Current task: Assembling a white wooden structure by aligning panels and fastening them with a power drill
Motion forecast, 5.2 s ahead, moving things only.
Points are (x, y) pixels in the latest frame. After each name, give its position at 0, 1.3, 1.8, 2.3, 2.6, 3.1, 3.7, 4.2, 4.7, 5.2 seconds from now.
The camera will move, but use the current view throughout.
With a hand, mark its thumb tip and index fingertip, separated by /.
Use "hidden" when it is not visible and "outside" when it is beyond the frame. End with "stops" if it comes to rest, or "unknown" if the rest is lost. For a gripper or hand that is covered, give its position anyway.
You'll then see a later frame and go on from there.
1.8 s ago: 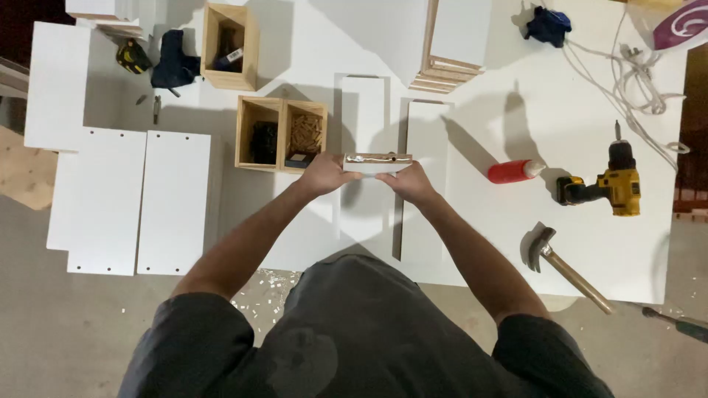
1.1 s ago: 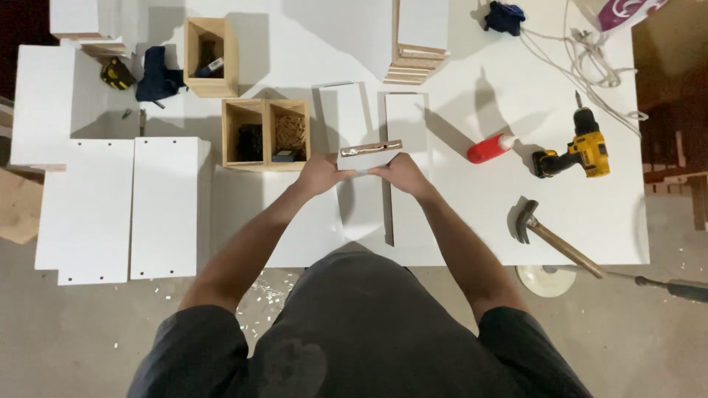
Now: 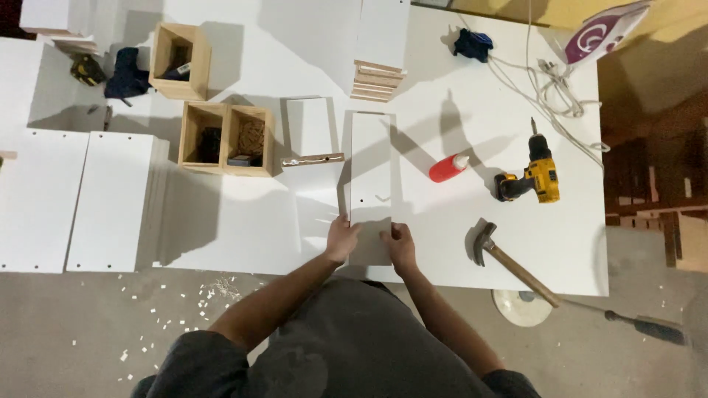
short white divider panel: (313, 174) (315, 166) (350, 170) (345, 171) (346, 172) (349, 171) (343, 171) (341, 174) (291, 177) (291, 177)
long white side panel: (371, 186) (417, 132) (322, 128) (331, 129) (333, 127) (351, 116) (347, 118) (349, 120) (345, 125) (352, 130)
left hand: (366, 226)/(357, 221) (299, 182)/(285, 165) (338, 179)/(333, 171) (342, 180)/(339, 168) (342, 182)/(341, 169) (347, 178)/(347, 168) (342, 181)/(344, 168) (344, 181)/(346, 169) (295, 119)/(315, 130) (327, 111)/(339, 107)
right hand: (381, 232)/(391, 226) (451, 185)/(413, 164) (334, 193)/(348, 142) (329, 189)/(346, 141) (326, 186)/(346, 139) (334, 175)/(350, 132) (330, 182)/(348, 136) (333, 181)/(349, 136) (338, 184)/(351, 139) (337, 189)/(352, 144)

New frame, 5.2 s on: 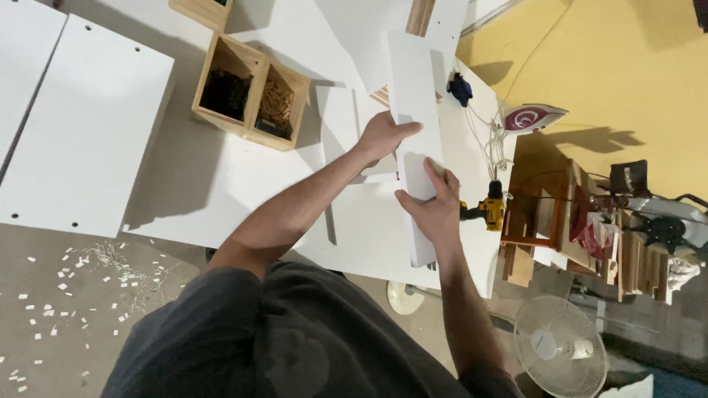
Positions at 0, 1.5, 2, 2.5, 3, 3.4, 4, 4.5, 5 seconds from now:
short white divider panel: (374, 178) (374, 178) (374, 178) (374, 178) (358, 181) (370, 182) (389, 197) (410, 213) (405, 213)
long white side panel: (343, 149) (343, 149) (343, 149) (343, 149) (340, 160) (341, 159) (331, 170) (346, 168) (352, 167)
long white side panel: (418, 146) (408, 146) (405, 150) (409, 148) (408, 153) (405, 157) (451, 192) (455, 217) (436, 232)
left hand: (420, 127)/(413, 121) (408, 131)/(397, 138) (406, 132)/(398, 134) (393, 64)/(378, 78) (327, 194)/(326, 174) (351, 186)/(342, 174) (342, 196)/(339, 187) (349, 199)/(341, 192) (346, 186)/(346, 177)
right hand: (397, 196)/(427, 162) (431, 130)/(421, 164) (441, 127)/(425, 161) (399, 197)/(432, 176) (422, 192)/(441, 176) (409, 195)/(434, 171) (455, 221)/(459, 200) (451, 246)/(453, 230) (445, 262)/(439, 252)

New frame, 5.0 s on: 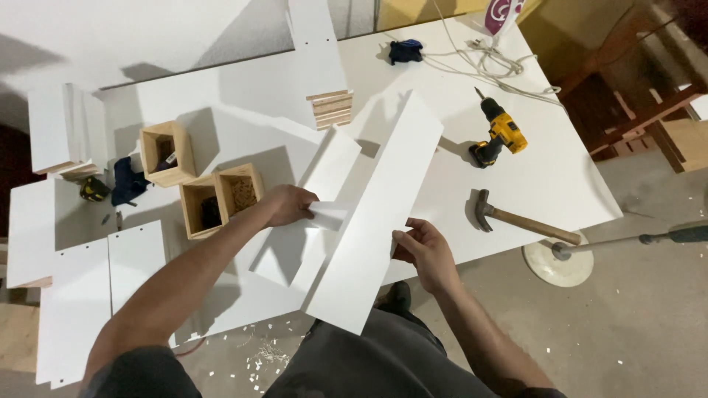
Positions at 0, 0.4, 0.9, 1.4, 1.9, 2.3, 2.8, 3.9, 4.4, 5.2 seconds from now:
short white divider panel: (330, 214) hidden hidden hidden hidden (325, 257) (315, 252) (327, 213) (340, 236) (346, 233)
long white side panel: (312, 199) (359, 275) (326, 283) (315, 275) (315, 275) (327, 271) (320, 287) (321, 206) (323, 184) (332, 181)
long white side panel: (374, 210) (344, 217) (340, 214) (316, 222) (310, 221) (320, 202) (323, 186) (356, 242) (366, 275) (355, 284)
left hand: (315, 217)/(313, 209) (314, 231)/(319, 223) (306, 253)/(309, 248) (297, 278)/(296, 276) (318, 247)/(314, 248) (321, 238)/(315, 242) (312, 227)/(315, 232) (324, 226)/(327, 210) (335, 242)/(337, 225) (341, 236)/(342, 226)
right hand: (394, 232)/(401, 223) (388, 238)/(386, 241) (370, 232)/(368, 246) (324, 244)/(322, 256) (315, 242)/(314, 257) (331, 198)/(324, 225) (330, 183)/(322, 208) (373, 249)/(372, 279) (364, 286)/(370, 292) (362, 285)/(363, 285)

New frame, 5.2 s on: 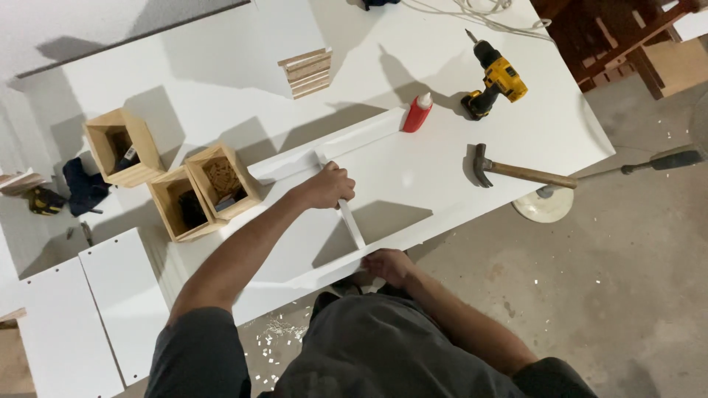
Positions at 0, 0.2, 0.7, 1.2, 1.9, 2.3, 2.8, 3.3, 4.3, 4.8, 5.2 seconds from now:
short white divider panel: (344, 207) (336, 204) (327, 208) (330, 198) stops
long white side panel: (360, 256) (347, 254) (342, 252) (362, 246) (362, 246) (362, 246) (362, 246) (364, 252) (359, 257) stops
red glue bottle: (417, 113) (417, 113) (417, 113) (424, 103) (392, 51) stops
yellow and black cordless drill: (497, 80) (497, 80) (497, 80) (497, 80) (497, 80) (495, 78) (473, 26) (469, 40) stops
claw hammer with wooden handle: (522, 172) (522, 172) (522, 172) (522, 172) (522, 172) (522, 172) (522, 172) (511, 145) (535, 82) stops
left hand: (338, 210)/(338, 200) (331, 206)/(331, 199) (321, 203)/(321, 197) (324, 226)/(321, 212) (397, 199)/(398, 194) (686, 220)/outside (705, 137)/outside (423, 233)/(419, 223) (482, 183)/(475, 171) (342, 332)/(349, 285) (269, 353)/(283, 364)
right hand: (367, 256)/(367, 256) (357, 255)/(357, 256) (394, 267)/(393, 264) (408, 125)/(416, 98) (441, 140)/(440, 144) (482, 107)/(501, 93) (460, 54)/(471, 38) (504, 159)/(502, 146) (476, 161)/(463, 181) (392, 341)/(353, 330) (311, 268)/(315, 265)

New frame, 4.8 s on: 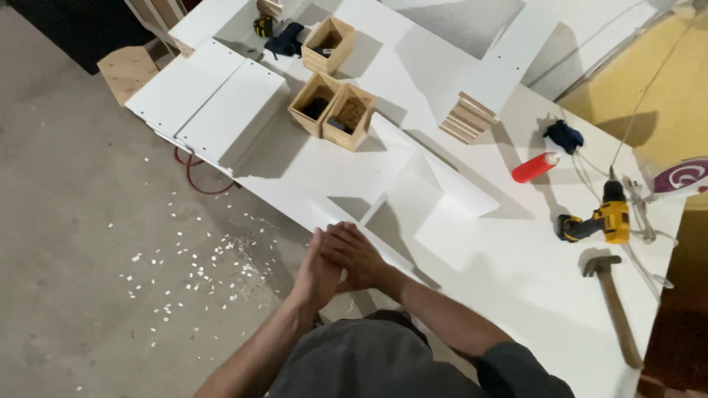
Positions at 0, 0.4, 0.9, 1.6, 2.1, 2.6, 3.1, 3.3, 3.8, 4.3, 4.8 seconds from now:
white panel with four holes: (230, 111) (230, 111) (230, 111) (240, 117) (282, 161) (318, 300) (439, 372) (484, 364) (526, 308) (476, 263) (466, 254)
left hand: (316, 229)/(348, 222) (260, 199)/(256, 216) (201, 146)/(198, 139) (194, 136)/(199, 125) (241, 147)/(256, 148) (301, 310)/(298, 341) (429, 337)/(427, 316) (469, 306)/(470, 334) (449, 293)/(449, 273) (409, 290)/(414, 281) (420, 302)/(419, 290)
right hand: (321, 292)/(315, 248) (334, 199)/(338, 201) (244, 156)/(252, 158) (242, 135)/(251, 156) (275, 200)/(268, 208) (324, 378)/(326, 374) outside/(443, 385) (503, 393)/(506, 371) (536, 318)/(537, 324) (483, 261)/(488, 262) (468, 252)/(478, 253)

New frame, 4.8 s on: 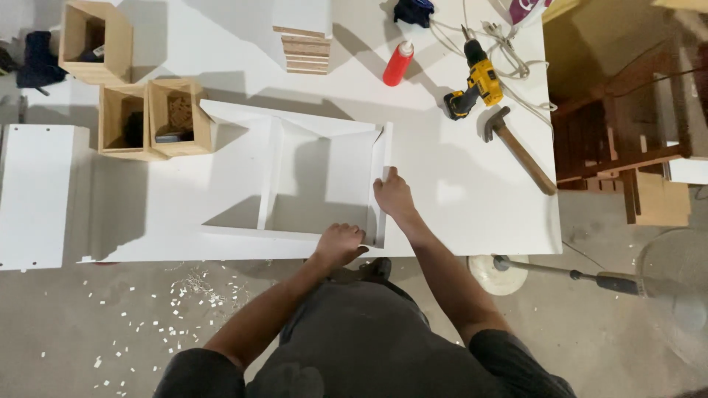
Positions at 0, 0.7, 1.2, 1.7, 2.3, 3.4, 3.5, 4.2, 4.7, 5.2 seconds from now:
black screw: hidden hidden hidden hidden hidden hidden hidden (123, 107) (188, 145) (236, 163)
left hand: (364, 249)/(358, 240) (370, 235)/(368, 229) (379, 239)/(365, 223) (198, 185)/(189, 179) (91, 59)/(95, 60) (148, 134)/(150, 136) (142, 128)/(145, 133) (116, 110)/(120, 106) (176, 143)/(174, 132) (133, 131)/(135, 133)
right hand: (379, 182)/(389, 176) (369, 173)/(384, 166) (367, 196)/(386, 190) (372, 182)/(366, 181) (251, 213)/(251, 216) (236, 203)/(237, 205) (238, 203)/(239, 205) (229, 200)/(229, 203) (189, 152)/(192, 137) (239, 166)/(241, 165)

